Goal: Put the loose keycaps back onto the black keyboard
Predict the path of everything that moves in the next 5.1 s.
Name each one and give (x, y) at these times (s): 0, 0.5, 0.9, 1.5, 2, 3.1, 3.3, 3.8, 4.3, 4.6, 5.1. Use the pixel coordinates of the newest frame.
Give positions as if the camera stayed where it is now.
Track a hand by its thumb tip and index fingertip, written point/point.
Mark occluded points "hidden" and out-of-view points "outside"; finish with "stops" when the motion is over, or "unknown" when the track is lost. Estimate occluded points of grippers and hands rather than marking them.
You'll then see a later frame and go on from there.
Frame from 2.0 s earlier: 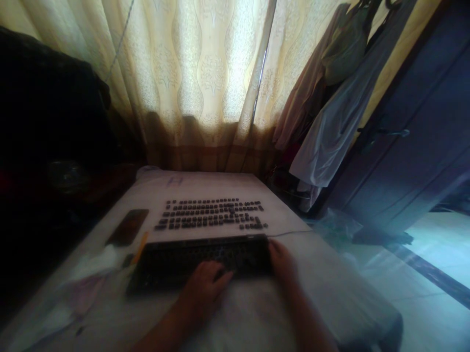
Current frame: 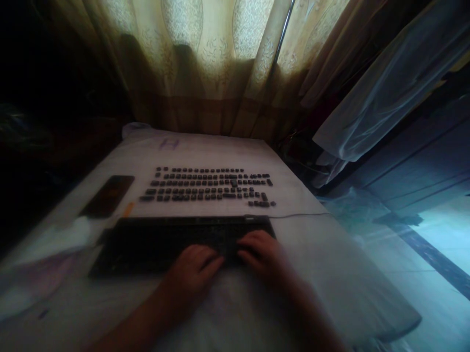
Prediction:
small black keycap: (238, 247) (230, 256) (229, 256) (233, 256) (232, 254) (232, 255) (231, 255) (232, 256) hidden hidden hidden
left hand: (211, 270)/(223, 261) (211, 272)/(223, 263) (217, 274)/(229, 266) (220, 271)/(233, 263) stops
right hand: (241, 250)/(236, 245) (236, 258)/(231, 253) (236, 260)/(231, 256) (239, 259)/(233, 256) (238, 260)/(234, 258) (238, 259)/(234, 259) (238, 260)/(234, 259) (237, 259)/(232, 262) (238, 256)/(233, 260) (243, 249)/(240, 254) (254, 203)/(250, 199)

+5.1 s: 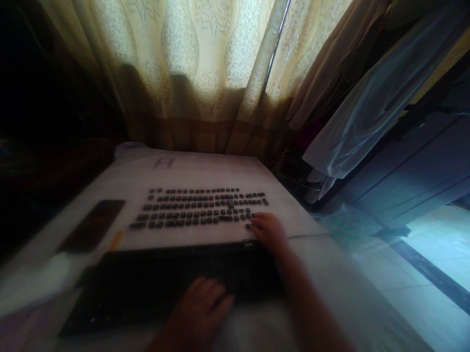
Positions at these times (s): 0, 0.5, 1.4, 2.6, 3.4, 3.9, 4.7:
small black keycap: (248, 227) (250, 228) (247, 268) (240, 281) (243, 292) (240, 293) (241, 288)
right hand: (253, 226)/(248, 221) (250, 228)/(247, 224) (251, 274)/(245, 269) (244, 285)/(237, 279) (247, 297)/(241, 291) stops

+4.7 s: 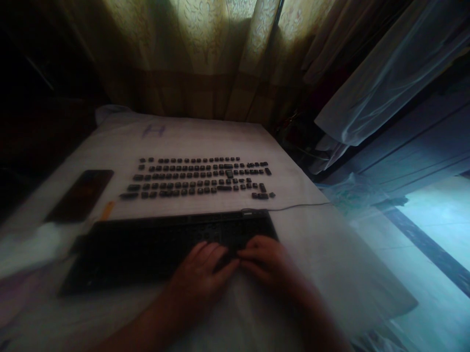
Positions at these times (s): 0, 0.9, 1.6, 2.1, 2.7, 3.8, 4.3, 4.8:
left hand: (224, 273)/(238, 263) (223, 272)/(237, 262) (223, 274)/(237, 264) (223, 274)/(237, 264) (222, 274)/(237, 264) (214, 273)/(229, 266) (208, 269)/(224, 260) (205, 269)/(218, 259)
right hand: (242, 259)/(235, 256) (241, 259)/(234, 256) (240, 259)/(234, 258) (241, 259)/(235, 256) (242, 254)/(237, 257) (280, 211)/(279, 209) (281, 214)/(284, 210) (283, 214)/(286, 210)

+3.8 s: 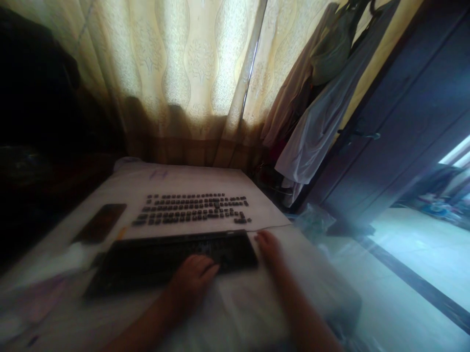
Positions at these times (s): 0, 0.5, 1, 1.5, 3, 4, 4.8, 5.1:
left hand: (207, 274)/(218, 269) (202, 273)/(214, 265) (200, 273)/(210, 266) (199, 273)/(209, 267) (199, 273)/(208, 265) (199, 274)/(208, 266) (198, 268)/(206, 265) (199, 268)/(206, 265)
right hand: (257, 232)/(256, 231) (259, 236)/(262, 233) (261, 236)/(263, 233) (263, 237)/(260, 235) (267, 237)/(261, 233) (269, 237)/(264, 232) (237, 220)/(235, 219) (236, 221)/(236, 222)

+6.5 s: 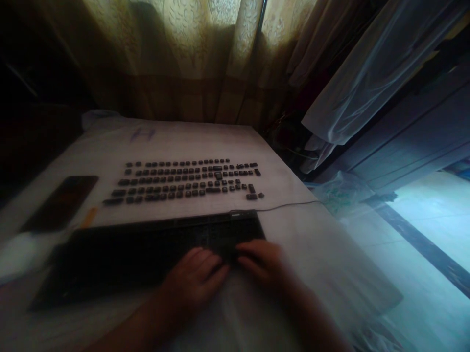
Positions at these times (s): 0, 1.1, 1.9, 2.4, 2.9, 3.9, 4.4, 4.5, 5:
right hand: (240, 258)/(234, 251) (238, 262)/(229, 256) (239, 258)/(233, 260) (247, 249)/(241, 251) (255, 237)/(249, 238) (255, 197)/(250, 193) (254, 200)/(250, 196) stops

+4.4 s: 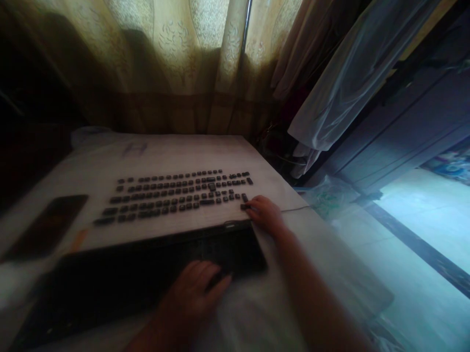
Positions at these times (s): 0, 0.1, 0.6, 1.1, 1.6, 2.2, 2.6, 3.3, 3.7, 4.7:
wide black keycap: (245, 206) (246, 207) (251, 207) (253, 253) (251, 266) (250, 268) (249, 268) (250, 269) (252, 260) (249, 268)
left hand: (208, 288)/(229, 279) (207, 288)/(230, 279) (209, 288)/(229, 279) (216, 298)/(229, 289) (226, 299)/(236, 289) (231, 300)/(242, 288) (233, 298)/(244, 284) (232, 296)/(242, 279) (228, 298)/(238, 288) (234, 293)/(241, 275)
right hand: (248, 209)/(244, 206) (249, 210)/(244, 206) (251, 210)/(247, 206) (252, 258)/(247, 253) (250, 270)/(242, 264) (251, 272)/(242, 267) (249, 272)/(241, 268) (249, 272)/(242, 268) (251, 264)/(246, 258) (248, 271)/(241, 267)

